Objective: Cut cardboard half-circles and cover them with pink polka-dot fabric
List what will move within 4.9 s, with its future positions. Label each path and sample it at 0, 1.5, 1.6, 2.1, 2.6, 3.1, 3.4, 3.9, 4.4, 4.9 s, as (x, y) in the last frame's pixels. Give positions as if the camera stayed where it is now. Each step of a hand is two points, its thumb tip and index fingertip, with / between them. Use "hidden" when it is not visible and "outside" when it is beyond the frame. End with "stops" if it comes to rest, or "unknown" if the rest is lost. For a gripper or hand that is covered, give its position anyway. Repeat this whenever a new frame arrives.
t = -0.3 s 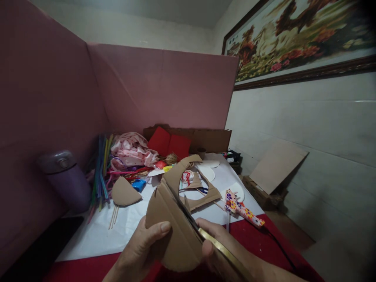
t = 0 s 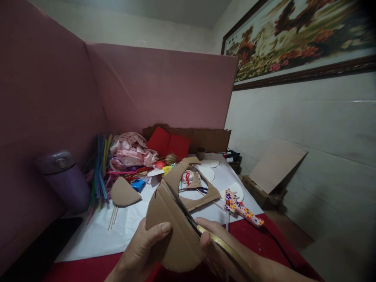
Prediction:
gold-handled scissors: (201, 230) hidden (199, 223) (197, 225) (194, 212) (197, 191) (193, 188) (212, 180) (211, 186) (222, 185)
creased cardboard half-circle: (173, 231) (174, 233) (174, 233) (173, 233) (173, 234) (168, 230) (174, 228) (181, 196) (182, 195) (184, 198)
left hand: (172, 223)/(174, 201) (172, 226)/(175, 202) (172, 226)/(175, 202) (171, 227)/(176, 204) (174, 233)/(182, 213) (168, 238)/(176, 224) (179, 232)/(185, 231) (171, 201)/(174, 203) (169, 197)/(174, 196) (177, 212)/(170, 200)

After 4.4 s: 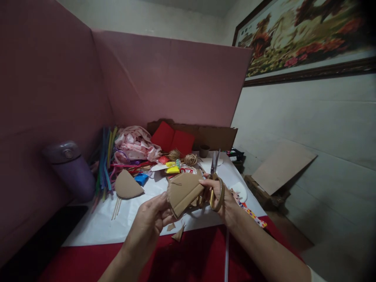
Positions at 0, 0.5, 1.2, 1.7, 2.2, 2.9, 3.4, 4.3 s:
gold-handled scissors: (214, 185) (226, 185) (230, 188) (224, 193) (217, 198) (195, 229) (191, 228) (189, 229)
creased cardboard half-circle: (184, 192) (187, 196) (187, 204) (187, 197) (166, 203) (141, 201) (136, 206) (133, 208)
left hand: (171, 193)/(176, 193) (180, 210)/(172, 196) (173, 212)/(168, 193) (175, 198)/(182, 194) (176, 198)/(178, 190) (153, 192)/(147, 188) (153, 192)/(147, 185) (149, 195)/(145, 187)
right hand: (200, 180)/(206, 174) (208, 184)/(215, 171) (210, 191)/(218, 175) unknown

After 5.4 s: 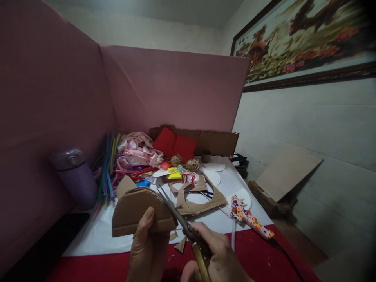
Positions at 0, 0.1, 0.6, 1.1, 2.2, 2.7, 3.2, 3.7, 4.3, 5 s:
gold-handled scissors: (193, 239) (193, 239) (205, 211) (204, 217) (209, 216) (209, 232) (208, 239) (210, 246) (212, 242) (212, 226)
creased cardboard half-circle: (143, 211) (144, 211) (146, 205) (155, 209) (174, 236) (167, 239) (163, 243) (162, 247) (165, 251) (162, 240)
left hand: (151, 210)/(146, 195) (153, 210)/(146, 197) (162, 203)/(157, 196) (173, 211)/(171, 206) (188, 250)/(184, 225) (178, 264)/(184, 242) (179, 280)/(182, 265) outside/(184, 268) outside/(185, 271) (171, 275)/(177, 247)
right hand: (181, 263)/(187, 244) (180, 267)/(189, 249) (196, 210)/(197, 216) (198, 232)/(193, 219) (194, 235)/(193, 210) (202, 256)/(196, 231) (201, 251)/(198, 240) outside/(200, 248) (212, 268)/(199, 233) (206, 251)/(214, 236)

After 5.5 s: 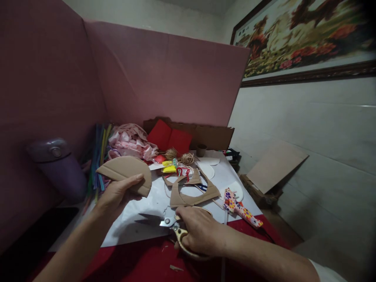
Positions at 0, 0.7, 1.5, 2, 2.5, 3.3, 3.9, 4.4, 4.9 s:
gold-handled scissors: (175, 226) (170, 225) (170, 225) (170, 225) (169, 227) (201, 171) (198, 175) stops
creased cardboard half-circle: (127, 173) (126, 183) (128, 185) (130, 184) (122, 182) (115, 183) (120, 182) stops
curved cardboard offcut: (176, 190) (177, 193) (184, 158) hidden hidden hidden hidden hidden hidden
cardboard offcut with round cut-outs: (207, 193) (195, 180) (201, 169) (286, 216) hidden hidden hidden hidden hidden
left hand: (144, 178)/(142, 174) (143, 185)/(142, 186) (145, 186)/(142, 185) (146, 187)/(144, 186) (139, 184)/(137, 182) (135, 182)/(131, 181) (137, 185)/(136, 185) stops
right hand: (181, 240)/(179, 223) (192, 210)/(175, 186) (200, 185)/(186, 179) (273, 194)/(272, 199) (192, 240)/(182, 229) (203, 175)/(207, 172) (183, 194)/(180, 190) (179, 223)/(173, 226) (280, 200)/(271, 206)

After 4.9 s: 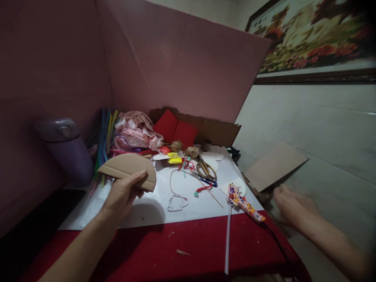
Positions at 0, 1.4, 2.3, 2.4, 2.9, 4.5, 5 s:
creased cardboard half-circle: (130, 170) (127, 172) (133, 173) (136, 173) (156, 183) (170, 195) (171, 190)
left hand: (148, 172)/(145, 172) (146, 172)/(144, 172) (152, 175)/(149, 175) (153, 176)/(152, 177) (172, 190)/(171, 201) (160, 201)/(164, 183) (161, 201)/(160, 179)
right hand: (285, 197)/(275, 202) outside (165, 276)/(161, 256) outside (171, 199)/(175, 199) (200, 192)/(195, 189) unknown

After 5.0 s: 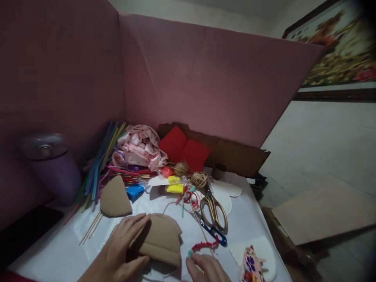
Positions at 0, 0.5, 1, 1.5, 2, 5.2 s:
creased cardboard half-circle: (157, 238) (157, 245) (146, 249) (143, 248) stops
pink polka-dot fabric: (139, 148) (139, 148) (139, 148) (139, 148) (139, 148) (155, 158)
left hand: (142, 253)/(147, 219) (144, 251)/(152, 219) (142, 248)/(150, 219) (142, 248)/(151, 224) (143, 248)/(152, 228) (162, 121)/(165, 126)

